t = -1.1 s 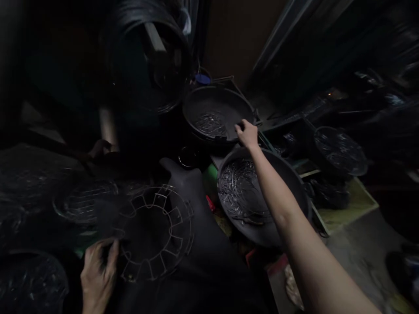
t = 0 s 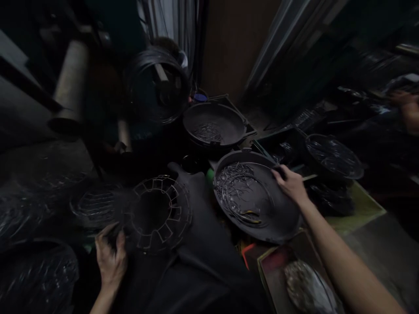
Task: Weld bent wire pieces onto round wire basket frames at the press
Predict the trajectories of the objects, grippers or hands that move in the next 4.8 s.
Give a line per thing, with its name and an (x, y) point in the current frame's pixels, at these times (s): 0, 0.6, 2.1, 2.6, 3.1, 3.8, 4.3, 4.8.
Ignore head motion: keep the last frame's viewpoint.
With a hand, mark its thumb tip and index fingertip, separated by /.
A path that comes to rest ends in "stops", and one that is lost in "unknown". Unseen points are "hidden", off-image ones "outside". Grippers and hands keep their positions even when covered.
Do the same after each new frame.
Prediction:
round wire basket frame: (157, 214) (127, 234) hidden (175, 198) (162, 215) (157, 233) (137, 227) (133, 229)
large wire ring: (249, 194) (196, 201) hidden (174, 199) (179, 219) (187, 219) (158, 218) (153, 219)
left hand: (120, 231)/(116, 224) (72, 232)/(106, 207) unknown

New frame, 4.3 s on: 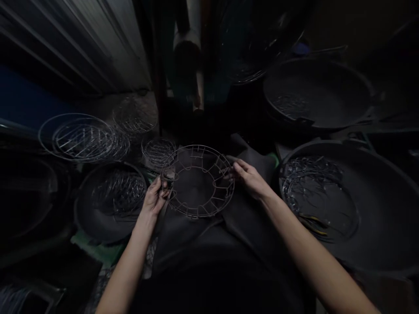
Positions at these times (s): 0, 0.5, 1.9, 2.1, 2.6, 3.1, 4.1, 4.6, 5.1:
round wire basket frame: (198, 181) (192, 182) (217, 167) (215, 172) (225, 172) (223, 172) (216, 177) (222, 176) (210, 152)
large wire ring: (198, 181) (192, 182) (217, 162) (216, 166) (225, 167) (222, 167) (215, 172) hidden hidden
small bent wire piece: hidden hidden hidden hidden hidden hidden (295, 181) (260, 177) (213, 146)
left hand: (164, 180)/(163, 182) (162, 184)/(161, 185) (176, 163)/(180, 160) (183, 164)/(182, 157) (204, 157)/(205, 159) (189, 161)/(189, 165) (189, 176)/(185, 164) (212, 186)/(210, 153) (198, 164)/(197, 143)
right hand: (232, 165)/(227, 159) (220, 170)/(219, 162) (253, 162)/(255, 149) (255, 169)/(257, 156) (289, 174)/(291, 169) (296, 160)/(302, 156) (297, 183)/(300, 180) (264, 181)/(265, 180) (212, 150)/(215, 154)

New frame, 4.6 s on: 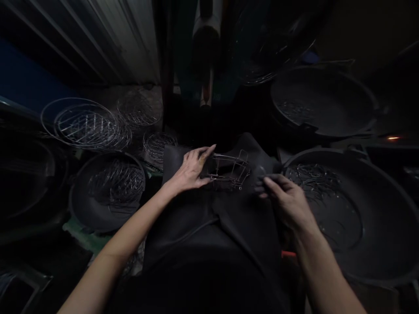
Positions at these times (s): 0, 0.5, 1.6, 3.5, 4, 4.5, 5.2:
round wire basket frame: (224, 171) (213, 145) (202, 110) hidden (224, 161) (221, 146) (209, 123)
small bent wire piece: (262, 174) (218, 138) (206, 106) hidden hidden hidden hidden
small bent wire piece: hidden hidden hidden hidden (274, 200) (238, 153) (210, 115)
left hand: (213, 180)/(214, 146) (201, 157)/(202, 134) (193, 126)/(190, 104) unknown
right hand: (266, 178)/(266, 178) (217, 143)/(219, 147) (206, 113)/(207, 118) (316, 182)/(315, 180) (277, 203)/(271, 202) (240, 154)/(241, 158) (209, 119)/(212, 125)

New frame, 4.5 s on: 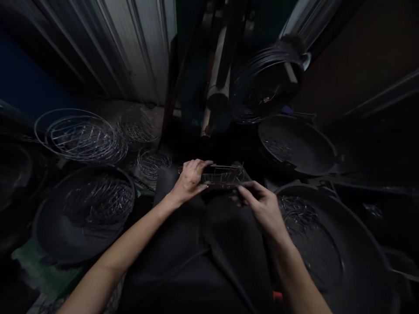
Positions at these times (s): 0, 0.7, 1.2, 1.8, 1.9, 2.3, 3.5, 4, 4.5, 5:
round wire basket frame: (221, 177) (212, 155) (207, 147) (207, 142) (207, 142) (212, 162) (220, 184) (219, 179) (213, 161) (209, 149)
small bent wire piece: (237, 186) (214, 149) (210, 142) (210, 138) (210, 138) hidden hidden hidden hidden hidden
small bent wire piece: hidden hidden hidden hidden hidden hidden (269, 222) (249, 200) (216, 156) (212, 144)
left hand: (209, 182)/(212, 163) (201, 164)/(201, 146) (199, 156)/(198, 139) (196, 151)/(198, 135) (197, 150)/(198, 135) (199, 168)/(202, 148) (205, 186)/(205, 164) (205, 185)/(209, 165) (199, 170)/(203, 151) (197, 159)/(200, 141)
right hand: (239, 188)/(239, 190) (213, 152)/(215, 157) (209, 145)/(211, 149) (209, 141)/(210, 146) (209, 141)/(210, 146) (278, 182)/(278, 182) (278, 213)/(275, 212) (245, 201)/(242, 203) (215, 158)/(213, 163) (210, 147)/(209, 152)

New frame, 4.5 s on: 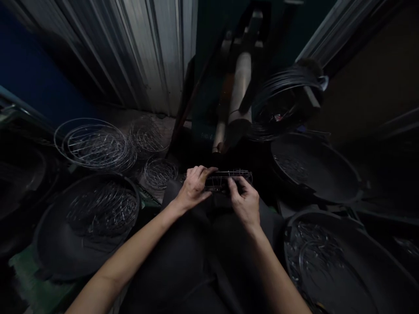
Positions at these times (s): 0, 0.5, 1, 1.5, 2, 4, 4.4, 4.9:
round wire basket frame: (226, 181) (222, 168) (222, 161) (221, 152) hidden (234, 213) (237, 199) (226, 179)
small bent wire piece: (230, 177) (226, 163) (226, 155) hidden hidden hidden hidden hidden
small bent wire piece: hidden hidden hidden hidden hidden (296, 247) (244, 196) (229, 173)
left hand: (210, 189)/(216, 169) (208, 177)/(213, 159) (209, 170)/(213, 152) unknown
right hand: (229, 179)/(226, 184) (224, 167)/(223, 171) (224, 160)/(221, 163) (235, 166)/(236, 161) (295, 249)/(299, 251) (292, 257)/(284, 242) (241, 200)/(237, 199) (227, 176)/(225, 178)

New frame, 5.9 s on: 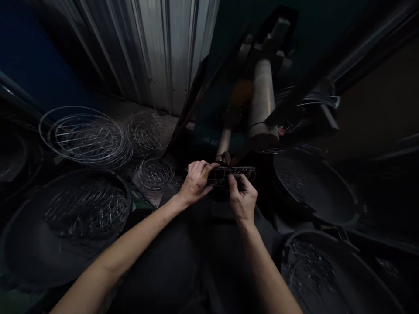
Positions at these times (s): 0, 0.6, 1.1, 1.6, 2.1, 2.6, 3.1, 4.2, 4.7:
round wire basket frame: (228, 176) (228, 174) (225, 183) (230, 223) (229, 219) (233, 205) (230, 196) (224, 184) (224, 180)
small bent wire piece: hidden hidden hidden hidden hidden (307, 292) (242, 204) (231, 180) (231, 176)
left hand: (211, 183)/(218, 166) (211, 178)/(218, 162) (210, 189)/(215, 169) (209, 231)/(213, 188) (212, 222)/(211, 196) (217, 210)/(216, 186) (215, 199)/(221, 180) (212, 190)/(215, 172) (210, 186)/(214, 168)
right hand: (230, 176)/(227, 180) (231, 174)/(227, 178) (294, 229)/(292, 226) (281, 271)/(283, 267) (290, 285)/(285, 282) (305, 283)/(308, 283) (243, 205)/(240, 203) (230, 186)/(228, 190) (229, 181)/(227, 186)

